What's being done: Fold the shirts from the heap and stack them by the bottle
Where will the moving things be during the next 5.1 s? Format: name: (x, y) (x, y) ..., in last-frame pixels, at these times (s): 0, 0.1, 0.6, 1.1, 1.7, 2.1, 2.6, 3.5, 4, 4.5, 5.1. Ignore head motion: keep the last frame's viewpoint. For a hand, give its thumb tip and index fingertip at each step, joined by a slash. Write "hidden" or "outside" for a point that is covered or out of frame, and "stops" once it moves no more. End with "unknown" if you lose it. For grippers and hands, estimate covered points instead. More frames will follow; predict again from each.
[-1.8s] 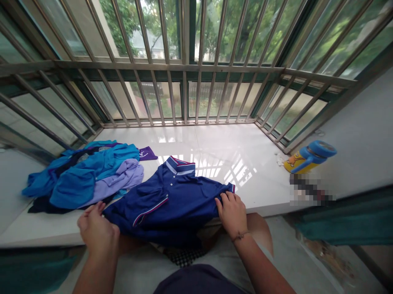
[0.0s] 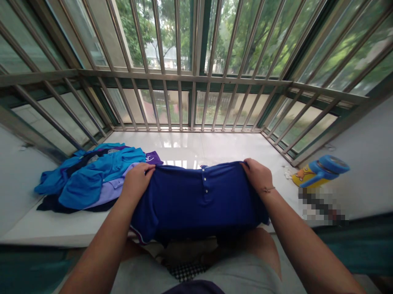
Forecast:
navy blue polo shirt: (200, 203) (199, 193) (195, 193) (196, 197) (202, 197) (203, 198) (205, 195) (205, 196) (204, 197) stops
left hand: (153, 167)/(155, 166) (154, 148)/(156, 147) (193, 178)/(191, 168) (194, 187)/(191, 175) (155, 176)/(148, 177) (167, 170)/(166, 166) (161, 194)/(161, 190) (145, 190)/(144, 192) (147, 216)/(146, 221) (154, 236)/(142, 253) (144, 239)/(143, 253)
right hand: (241, 162)/(244, 164) (239, 148)/(242, 149) (208, 177)/(211, 168) (215, 188)/(217, 178) (225, 193)/(227, 182) stops

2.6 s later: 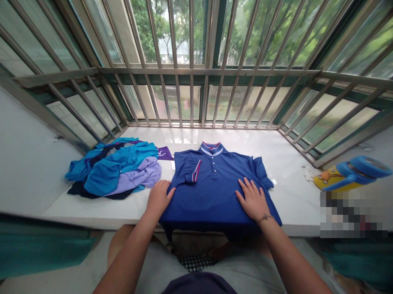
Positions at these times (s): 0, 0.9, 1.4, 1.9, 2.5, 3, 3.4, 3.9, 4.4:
left hand: (172, 188)/(172, 184) (158, 183)/(156, 185) (159, 207)/(158, 212) (165, 227)/(155, 241) (157, 229)/(155, 241) (156, 215)/(151, 228) (171, 183)/(176, 177) (176, 184)/(180, 182) (188, 172)/(191, 167)

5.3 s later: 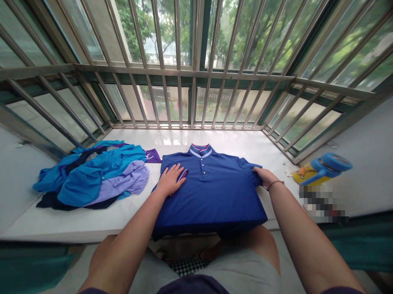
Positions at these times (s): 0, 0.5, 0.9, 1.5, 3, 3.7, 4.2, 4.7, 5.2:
right hand: (250, 170)/(250, 171) (250, 167)/(252, 165) (230, 195)/(220, 186) (250, 192)/(247, 186) (224, 165)/(228, 158) (206, 152)/(206, 151) (214, 156)/(210, 154) (228, 168)/(227, 169) (228, 162)/(228, 162)

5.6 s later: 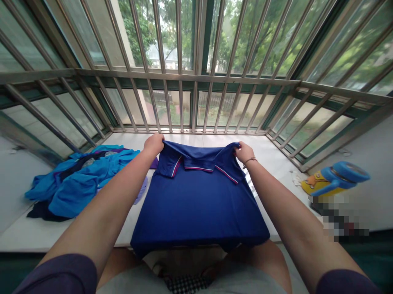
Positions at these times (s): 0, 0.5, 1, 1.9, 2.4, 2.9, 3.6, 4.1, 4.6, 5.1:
navy blue polo shirt: (199, 200) (201, 208) (201, 210) (201, 209) (201, 206) (203, 210) (203, 215) (202, 212) (204, 187) (205, 205)
left hand: (161, 145)/(164, 143) (154, 205)/(160, 205) (147, 199)/(153, 200) (176, 182)/(177, 172) (165, 169)/(166, 168) (152, 184)/(157, 183) (170, 201)/(173, 192) (167, 191)/(167, 182) (165, 165)/(163, 164) (154, 219)/(156, 213)
right hand: (235, 148)/(234, 147) (256, 205)/(250, 201) (259, 208)/(254, 206) (235, 183)/(237, 174) (239, 174)/(240, 174) (257, 184)/(254, 180) (243, 205)/(239, 191) (242, 192)/(241, 182) (245, 168)/(244, 168) (260, 222)/(251, 215)

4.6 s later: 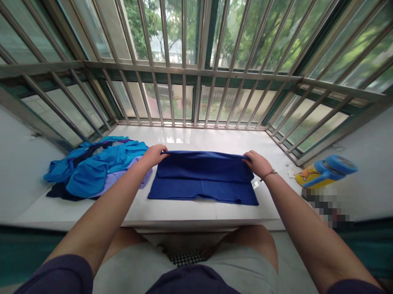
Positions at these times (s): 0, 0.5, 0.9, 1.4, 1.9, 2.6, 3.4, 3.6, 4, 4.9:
navy blue polo shirt: (204, 176) (205, 192) (205, 192) (205, 192) (216, 171) (219, 167) (208, 190) (208, 190) (209, 191) (211, 207)
left hand: (169, 155)/(167, 155) (158, 202)/(160, 197) (180, 179)/(180, 170) (169, 181)/(167, 177) (167, 178)/(165, 176) (177, 153)/(183, 153) (161, 204)/(167, 196) (168, 190)/(173, 182) (165, 195)/(165, 195) (158, 232)/(158, 232)
right hand: (243, 160)/(242, 160) (254, 208)/(246, 202) (228, 184)/(228, 172) (244, 187)/(243, 184) (265, 186)/(258, 181) (263, 173)/(254, 168) (262, 207)/(253, 194) (253, 196)/(248, 185) (252, 189)/(246, 186) (272, 229)/(263, 224)

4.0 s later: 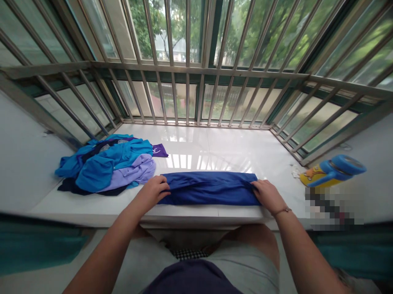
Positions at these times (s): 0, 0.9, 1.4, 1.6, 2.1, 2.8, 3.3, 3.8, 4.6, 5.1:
navy blue polo shirt: (211, 189) (212, 204) (211, 201) (210, 198) (208, 201) (205, 196) (225, 197) (212, 194) (205, 196) (207, 195)
left hand: (168, 192)/(168, 192) (161, 227)/(161, 227) (165, 207)/(166, 207) (163, 206)/(163, 206) (152, 223)/(154, 224) (159, 186)/(157, 186) (161, 189)/(161, 189) (185, 196)/(189, 194) (182, 191)/(181, 182) (198, 197)/(198, 186)
right hand: (254, 188)/(249, 185) (274, 227)/(264, 222) (260, 210)/(254, 205) (262, 206)/(257, 202) (270, 219)/(264, 215) (254, 186)/(258, 188) (273, 189)/(277, 195) (220, 175)/(219, 174) (198, 194)/(197, 187) (192, 219)/(191, 198)

